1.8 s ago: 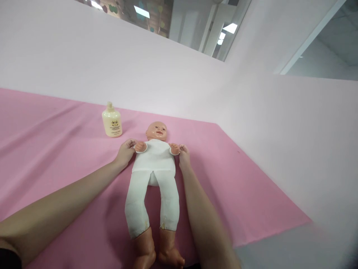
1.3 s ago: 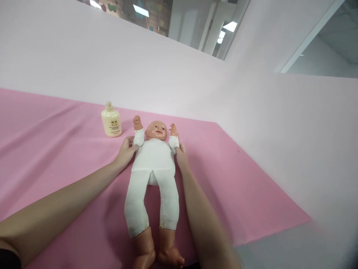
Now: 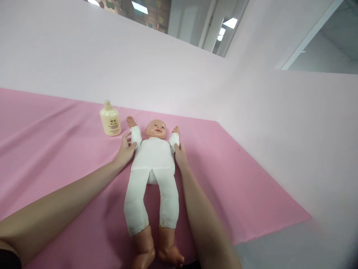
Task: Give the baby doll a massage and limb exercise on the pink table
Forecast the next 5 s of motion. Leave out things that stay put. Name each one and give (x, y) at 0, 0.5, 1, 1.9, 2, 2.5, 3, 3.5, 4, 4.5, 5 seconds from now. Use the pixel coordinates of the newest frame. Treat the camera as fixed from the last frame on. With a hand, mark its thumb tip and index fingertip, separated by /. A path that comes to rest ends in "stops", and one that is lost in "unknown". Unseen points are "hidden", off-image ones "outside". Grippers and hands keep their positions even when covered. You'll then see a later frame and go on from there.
left hand: (137, 142)/(131, 132) (137, 142)/(133, 133) (136, 142)/(135, 133) (137, 143)/(136, 133) (137, 143)/(136, 133) (137, 144)/(136, 133) (137, 144)/(136, 134) (137, 144)/(136, 134) (138, 146)/(138, 138) (140, 145)/(139, 140) (138, 142)/(137, 136)

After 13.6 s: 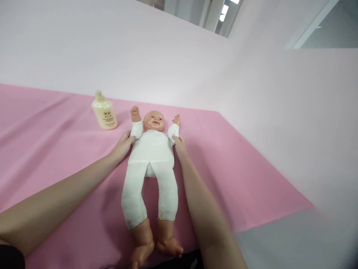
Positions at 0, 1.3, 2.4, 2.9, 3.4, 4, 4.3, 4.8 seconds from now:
left hand: (136, 136)/(137, 132) (137, 136)/(137, 132) (139, 139)/(139, 133) (139, 138)/(138, 134) (138, 133)/(139, 132) (140, 132)/(144, 130) (141, 135)/(145, 129) (140, 139)/(145, 132)

